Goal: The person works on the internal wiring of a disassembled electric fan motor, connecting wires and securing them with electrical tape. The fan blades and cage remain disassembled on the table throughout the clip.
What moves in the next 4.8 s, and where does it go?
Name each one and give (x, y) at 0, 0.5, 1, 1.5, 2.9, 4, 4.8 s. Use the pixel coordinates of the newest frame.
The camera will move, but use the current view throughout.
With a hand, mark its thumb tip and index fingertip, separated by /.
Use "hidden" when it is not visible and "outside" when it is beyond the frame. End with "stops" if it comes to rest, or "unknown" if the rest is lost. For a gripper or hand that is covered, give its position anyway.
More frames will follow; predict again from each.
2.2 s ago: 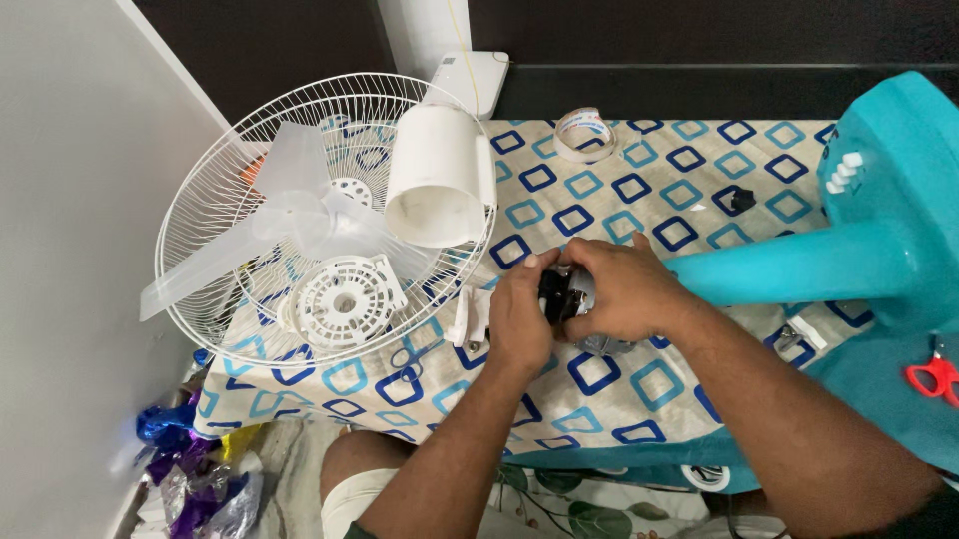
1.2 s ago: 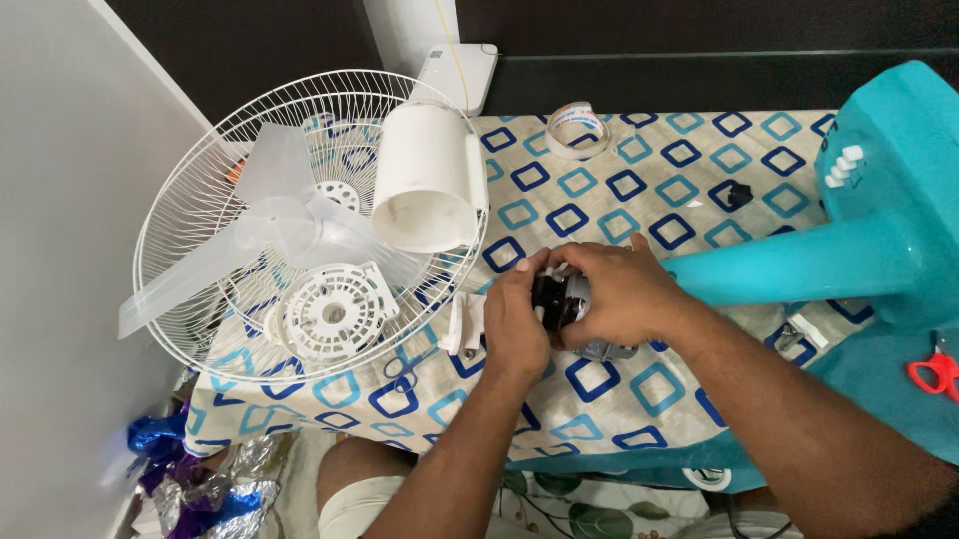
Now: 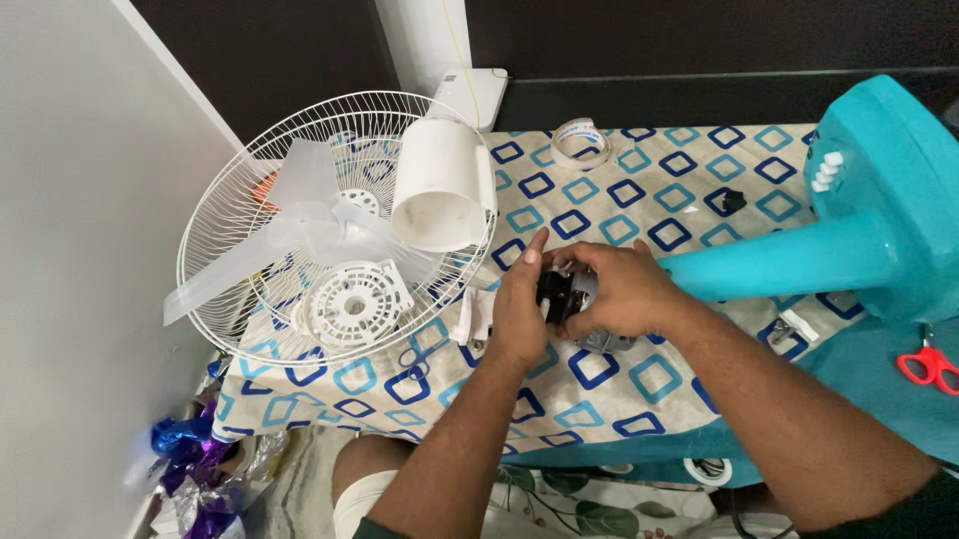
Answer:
grey metal fan motor: (580, 299) (582, 303) (587, 286) (590, 285) (568, 293) (596, 295) (635, 279)
white plastic motor housing: (444, 184) (444, 184) (444, 184) (443, 177) (428, 335) (442, 347) (498, 222)
left hand: (530, 250)/(547, 230) (537, 258)/(544, 236) (414, 164)/(363, 162) (421, 162)/(400, 199) (412, 395)/(417, 341) (454, 389)/(418, 351) (520, 247)/(450, 232)
right hand: (569, 344)/(557, 267) (567, 344)/(563, 270) (562, 302)/(589, 241) (562, 303)/(589, 247) (555, 305)/(554, 234) (619, 293)/(631, 343) (659, 300)/(657, 343)

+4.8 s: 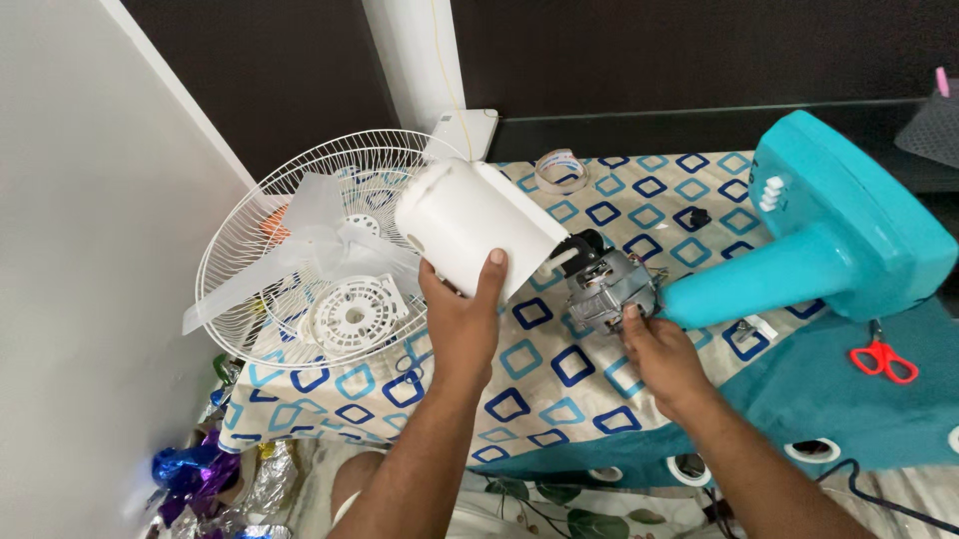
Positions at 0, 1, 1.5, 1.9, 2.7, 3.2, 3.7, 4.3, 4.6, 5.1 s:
grey metal fan motor: (610, 287) (620, 294) (634, 317) (634, 322) hidden hidden hidden (581, 307) (578, 309) (575, 313)
white plastic motor housing: (478, 232) (562, 216) (605, 253) (600, 259) (589, 263) (603, 286) (581, 271) (568, 262) stops
left hand: (498, 254)/(438, 246) (577, 249)/(497, 227) (630, 291)/(560, 247) (632, 296)/(553, 247) (606, 283)/(548, 236) (601, 288)/(513, 248) (576, 270)/(542, 270) (536, 262)/(541, 263) stops
right hand: (632, 306)/(633, 347) (614, 322)/(618, 352) (623, 319)/(611, 330) (622, 321)/(609, 329) (621, 322)/(613, 345) (611, 337)/(607, 328) (600, 319)/(596, 330) (553, 327)/(564, 339) (547, 345)/(557, 350) (725, 319)/(792, 311)

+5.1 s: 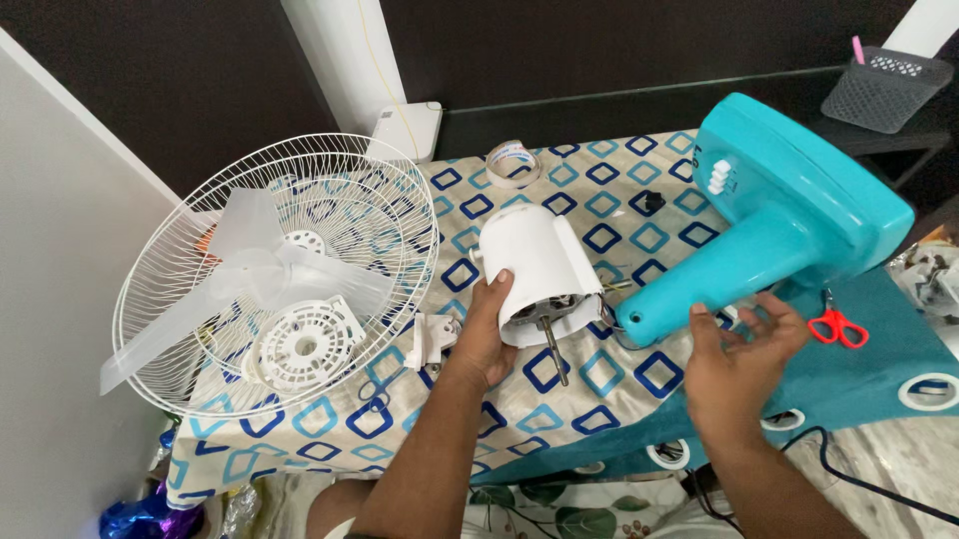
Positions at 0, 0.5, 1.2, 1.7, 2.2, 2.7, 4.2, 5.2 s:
grey metal fan motor: (548, 316) (548, 319) (552, 324) (575, 327) (585, 333) (554, 330) (555, 311) (554, 333)
white plastic motor housing: (536, 269) (537, 273) (543, 275) (557, 276) (563, 279) (541, 280) (525, 265) (521, 263)
turquoise fan base: (773, 228) (788, 221) (789, 213) (776, 218) (779, 220) (784, 218) (778, 218) (776, 221)
left hand: (505, 270)/(509, 270) (506, 274)/(507, 272) (515, 276)/(505, 274) (540, 276)/(505, 275) (550, 279)/(510, 279) (499, 293)/(466, 261) (532, 314)/(539, 276) (548, 342)/(545, 288)
right hand: (697, 308)/(760, 294) (713, 269)/(720, 260) (698, 250)/(707, 240) (684, 263)/(699, 247) (686, 264)/(702, 246) (695, 263)/(712, 240) (684, 265)/(716, 246) (664, 303)/(708, 277)

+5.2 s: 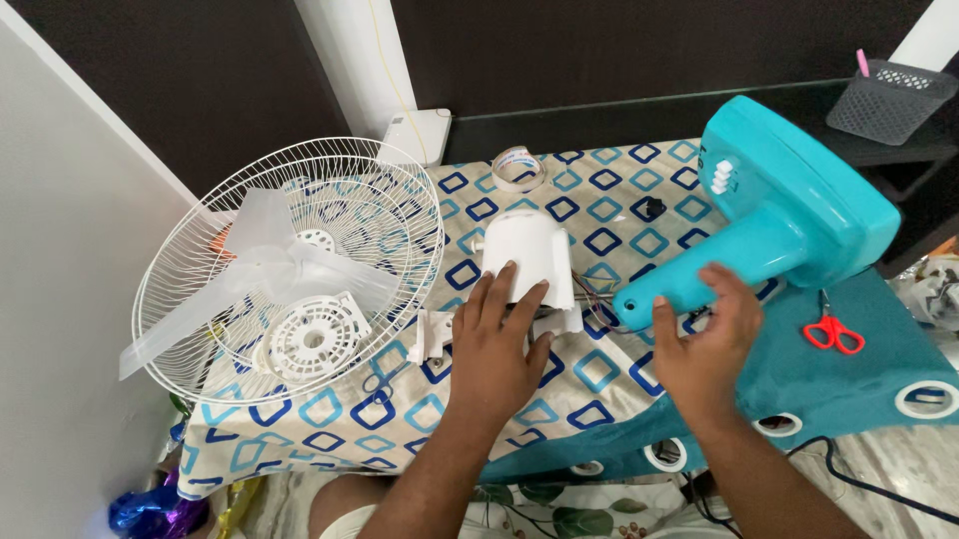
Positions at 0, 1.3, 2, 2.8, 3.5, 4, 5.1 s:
thin black wire tie: hidden (643, 356) (664, 302) (648, 298) (628, 286) (629, 283) (617, 274)
left hand: (546, 339)/(544, 286) (603, 411)/(599, 393) (589, 286)/(606, 276) (599, 270)/(607, 269) (615, 265)/(614, 260) (613, 271)/(610, 276) (609, 275)/(608, 274)
right hand: (661, 303)/(703, 277) (630, 343)/(641, 348) (663, 330)/(677, 298) (652, 314)/(658, 299) (629, 299)/(635, 297) (639, 277)/(637, 260) (624, 272)/(628, 270)

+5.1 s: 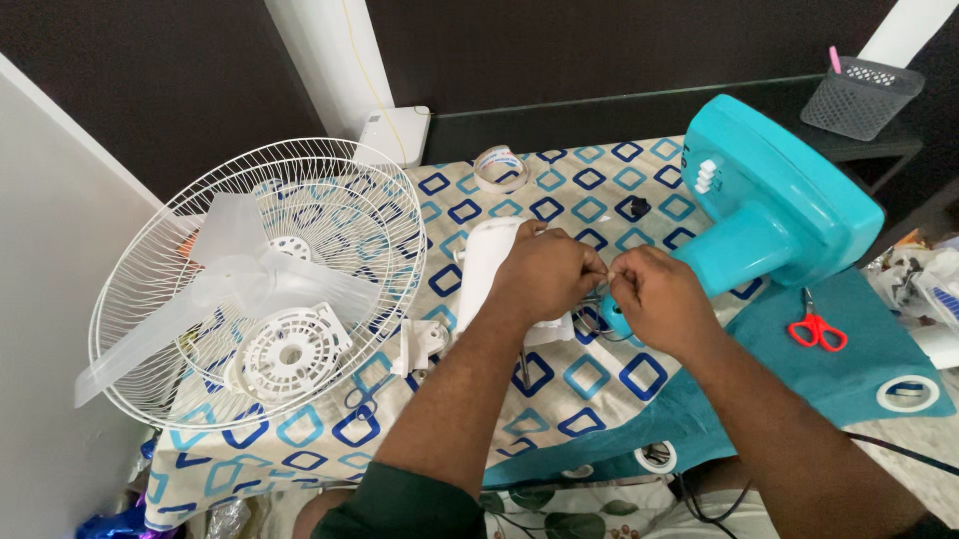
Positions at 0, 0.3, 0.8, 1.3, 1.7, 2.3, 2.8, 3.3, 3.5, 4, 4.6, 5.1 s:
thin black wire tie: (607, 281) (605, 279) (603, 272) (604, 268) (603, 271) (603, 261) (605, 264) (598, 266) (600, 262) (599, 270) hidden hidden
left hand: (599, 283)/(598, 281) (600, 279)/(595, 281) (602, 278)/(593, 281) (600, 274)/(600, 278) (601, 277)/(595, 280) (600, 267)/(591, 270) (594, 271)/(593, 272) (594, 273)/(589, 273) (593, 276)/(591, 273) (591, 266)/(587, 264) (585, 272)/(583, 264) (587, 293)/(585, 241)
right hand: (614, 279)/(617, 277) (614, 277)/(617, 273) (606, 270)/(614, 273) (622, 266)/(619, 249) (609, 276)/(616, 273) (605, 265)/(611, 261) (622, 250)/(620, 255) (602, 265)/(610, 263) (603, 257)/(608, 265) (608, 284)/(620, 271) (588, 347)/(608, 280) (599, 327)/(601, 265)

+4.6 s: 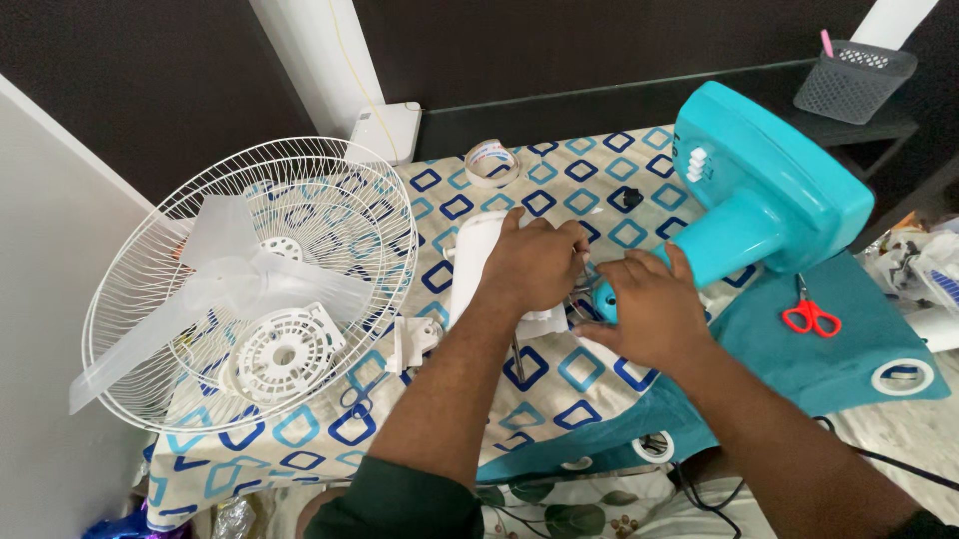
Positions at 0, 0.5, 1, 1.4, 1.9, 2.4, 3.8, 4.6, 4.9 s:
turquoise fan base: (748, 211) (755, 208) (766, 202) stops
left hand: (580, 259)/(578, 252) (582, 281)/(579, 228) (562, 283)/(575, 219) (562, 269)/(572, 218) (569, 271)/(572, 233) (566, 267)/(574, 252) (569, 268)/(576, 258) (568, 269)/(569, 257) (572, 267)/(568, 259)
right hand: (584, 335)/(603, 267) (596, 315)/(596, 252) (601, 296)/(593, 246) (599, 294)/(590, 244) (594, 277)/(594, 264) (599, 291)/(595, 261) (584, 247)/(587, 235) (588, 270)/(594, 251) (585, 268)/(592, 251)

